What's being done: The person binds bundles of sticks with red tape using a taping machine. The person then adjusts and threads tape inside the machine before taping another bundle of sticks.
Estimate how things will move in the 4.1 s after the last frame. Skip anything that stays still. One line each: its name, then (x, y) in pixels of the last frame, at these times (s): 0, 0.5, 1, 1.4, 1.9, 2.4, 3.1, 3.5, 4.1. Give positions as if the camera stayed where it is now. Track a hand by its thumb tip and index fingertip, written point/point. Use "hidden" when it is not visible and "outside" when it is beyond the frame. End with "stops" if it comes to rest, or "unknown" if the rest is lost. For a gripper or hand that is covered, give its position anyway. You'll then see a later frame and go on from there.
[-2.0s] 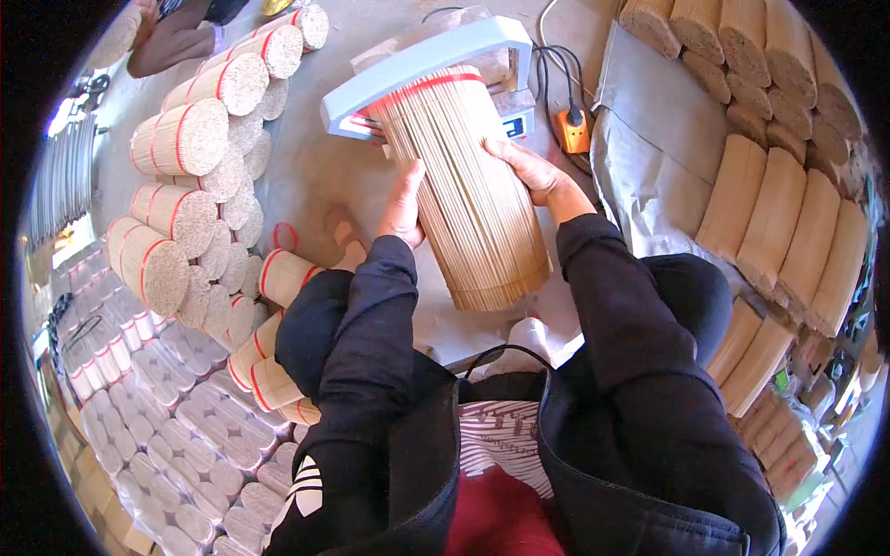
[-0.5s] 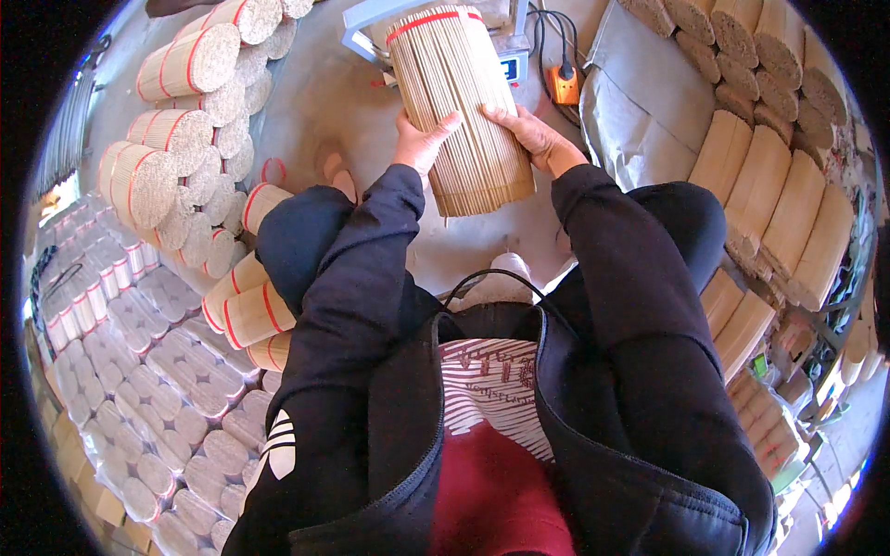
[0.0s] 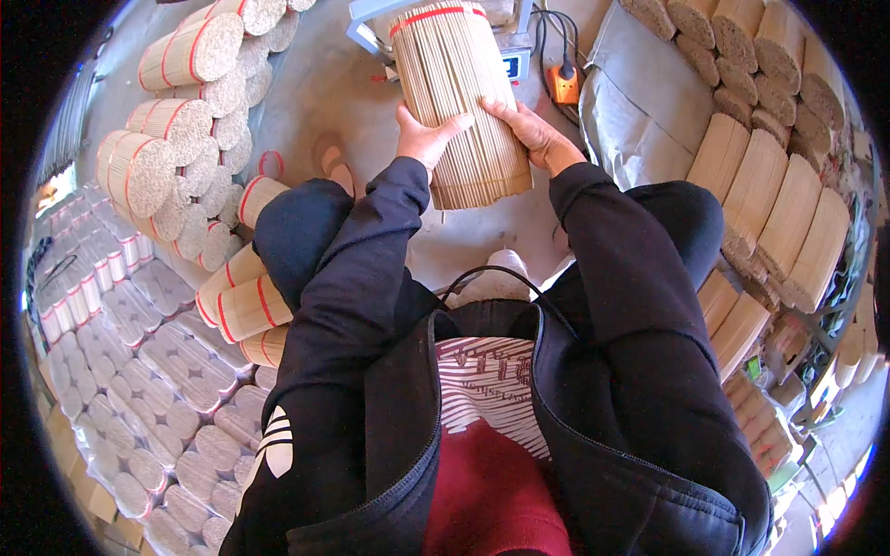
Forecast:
bundle of sticks with red tape bands: (459, 106) (462, 105) (444, 48) (443, 37) (442, 34) (441, 25) (440, 29) stops
left hand: (469, 120)/(415, 101) (467, 123)/(418, 104) (448, 55)/(404, 53) (443, 43)/(406, 44) (442, 37)/(429, 40) (442, 58)/(427, 57) (430, 62)/(420, 61) (415, 50)/(420, 54) (407, 50)/(421, 54)
right hand: (484, 103)/(489, 107) (487, 106)/(498, 107) (466, 42)/(489, 52) (462, 30)/(484, 42) (454, 44)/(482, 45) (462, 71)/(492, 53) (460, 61)/(492, 43) (460, 37)/(490, 37) (470, 31)/(488, 41)

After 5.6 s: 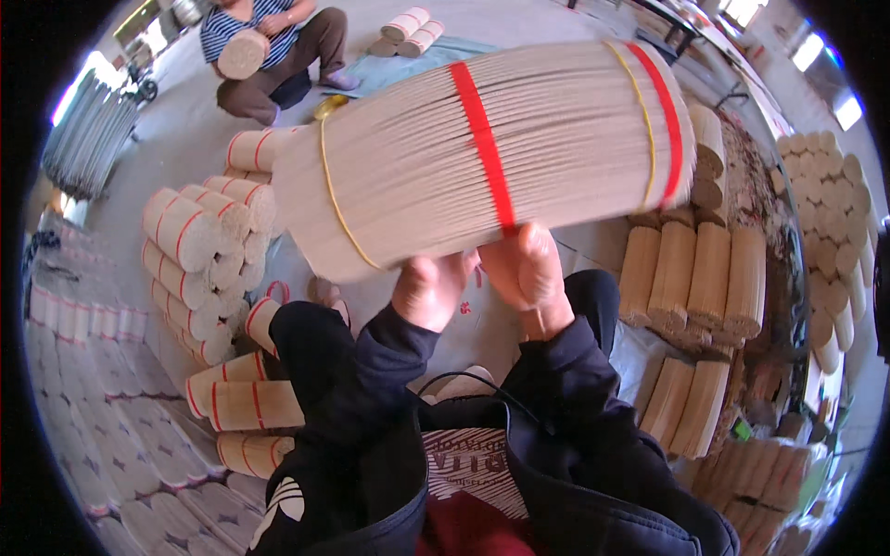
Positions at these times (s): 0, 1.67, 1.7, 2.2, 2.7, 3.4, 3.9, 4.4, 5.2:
bundle of sticks with red tape bands: (484, 153) (439, 266) (439, 266) (434, 250) (434, 253) (435, 254) (437, 253) (436, 251) (439, 260)
left hand: (404, 265)/(455, 200) (413, 239)/(414, 244) (413, 238)/(414, 243) (408, 222)/(412, 232) (409, 224)/(413, 233) (412, 222)/(416, 231) (415, 220)/(417, 229) (414, 221)/(419, 228) (418, 229)/(425, 239)
right hand: (536, 233)/(490, 173) (453, 243)/(450, 244) (453, 242)/(451, 244) (446, 224)/(442, 232) (447, 224)/(441, 235) unknown

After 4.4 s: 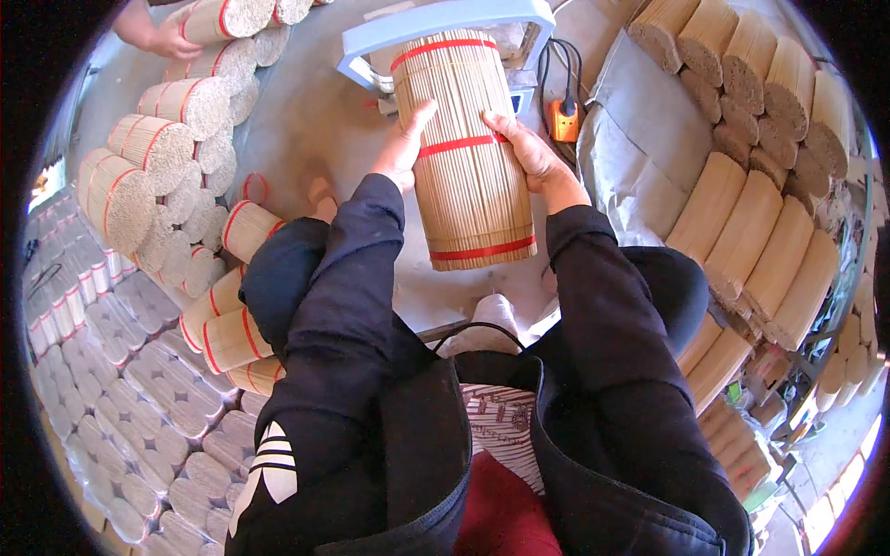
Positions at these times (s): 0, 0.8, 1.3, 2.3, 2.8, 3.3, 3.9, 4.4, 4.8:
bundle of sticks with red tape bands: (463, 146) (467, 171) (425, 247) (420, 250) (410, 259) (409, 254) (279, 261) (230, 294) (231, 300)
left hand: (429, 103)/(437, 104) (435, 126)/(445, 130) (384, 192)/(404, 206) (388, 213)/(411, 221) (378, 207)/(403, 217) (373, 202)/(397, 209) (230, 341)/(234, 250) (190, 316)/(228, 256) (152, 345)/(167, 302)
right hand: (486, 115)/(477, 122) (496, 132)/(469, 157) (456, 192)/(427, 211) (446, 202)/(423, 225) (442, 205)/(415, 228) (438, 206)/(411, 223) (335, 244)/(344, 175) (252, 369)/(247, 194) (305, 445)/(266, 423)

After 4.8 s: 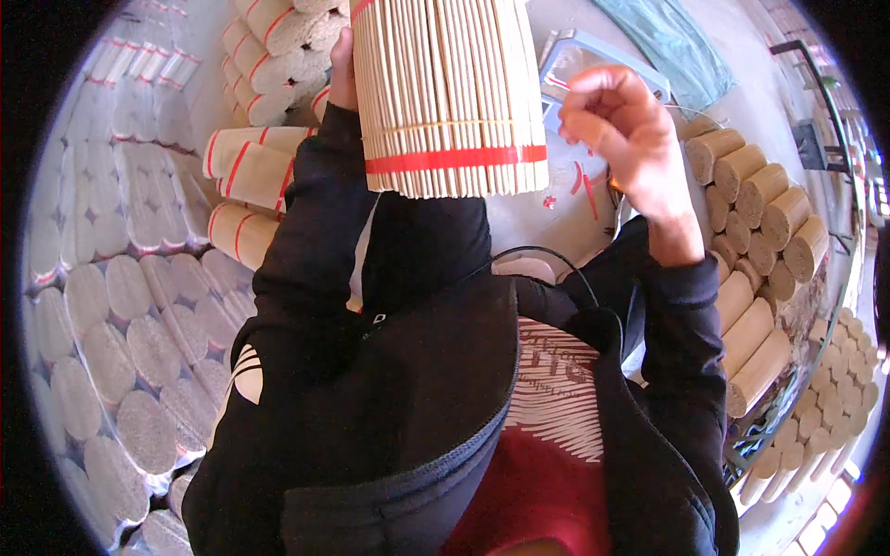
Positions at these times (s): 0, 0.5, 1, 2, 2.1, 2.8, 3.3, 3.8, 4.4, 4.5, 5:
bundle of sticks with red tape bands: (448, 69) (375, 83) (374, 79) (280, 97) (279, 101) (378, 16) (484, 42) (490, 40) (486, 45) (490, 51) (490, 51)
left hand: (324, 35)/(393, 24) (247, 77)/(304, 36) (243, 79)/(306, 36) (200, 105)/(251, 53) (198, 104)/(249, 52) (296, 26)/(345, 15) (469, 16)/(475, 33) (474, 24)/(470, 31) (449, 49)/(445, 40) (452, 45)/(452, 38) (549, 67)/(543, 67)
right hand: (569, 122)/(572, 87) (457, 178)/(437, 98) (438, 154)/(374, 69) (347, 148)/(264, 128) (349, 150)/(266, 127) (426, 21)/outside (502, 43)/(517, 61) (488, 44)/(517, 59) (469, 76)/(477, 73) (479, 103)/(478, 99) (729, 243)/(733, 233)

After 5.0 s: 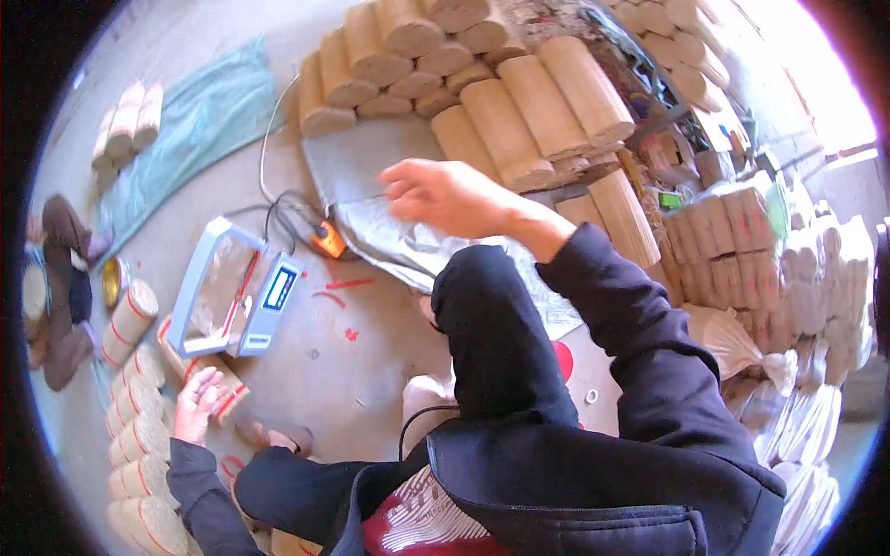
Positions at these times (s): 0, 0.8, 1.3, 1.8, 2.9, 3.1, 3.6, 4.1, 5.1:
bundle of sticks with yellow rubber bands: (584, 89) (584, 97) (582, 91) (562, 85) (404, 180) (367, 229) (309, 319) (268, 381) (258, 398)
left hand: (212, 388)/(212, 369) (475, 151)/(469, 159) (496, 106)/(500, 115) (523, 76)/(520, 95) (324, 146)/(404, 107) (281, 221)/(360, 162) (232, 419)/(267, 345) (217, 473)/(215, 408) (210, 475)/(202, 412)
right hand: (398, 211)/(388, 186) (623, 84)/(629, 100) (603, 72)/(596, 91) (594, 60)/(583, 77) (495, 159)/(475, 120) (472, 249)/(436, 46) (306, 496)/(196, 380) outside/(184, 538) outside/(228, 542)

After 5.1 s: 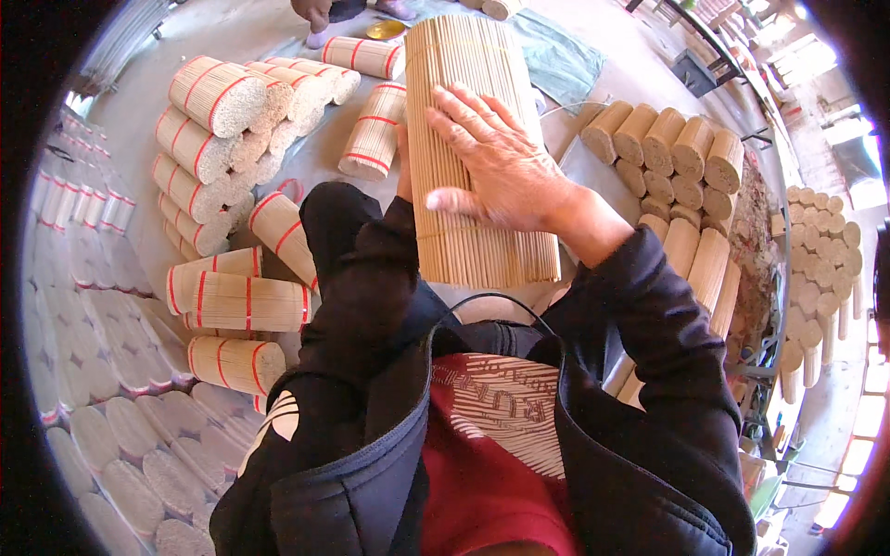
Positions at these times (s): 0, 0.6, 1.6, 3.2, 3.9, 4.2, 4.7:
bundle of sticks with yellow rubber bands: (478, 153) (488, 169) (484, 170) (461, 174) (439, 191) (442, 215) (427, 221)
left hand: (399, 117)/(466, 104) (415, 121)/(473, 132) (467, 138)/(460, 138) (456, 171)/(444, 146) (432, 245)/(427, 208) (420, 244)/(416, 212) (403, 198)/(421, 198)
right hand: (426, 212)/(438, 103) (554, 147)/(500, 152) (526, 156)/(492, 167) (511, 146)/(476, 154) (488, 154)/(451, 160) (474, 176)/(449, 187) (442, 203)/(433, 205)

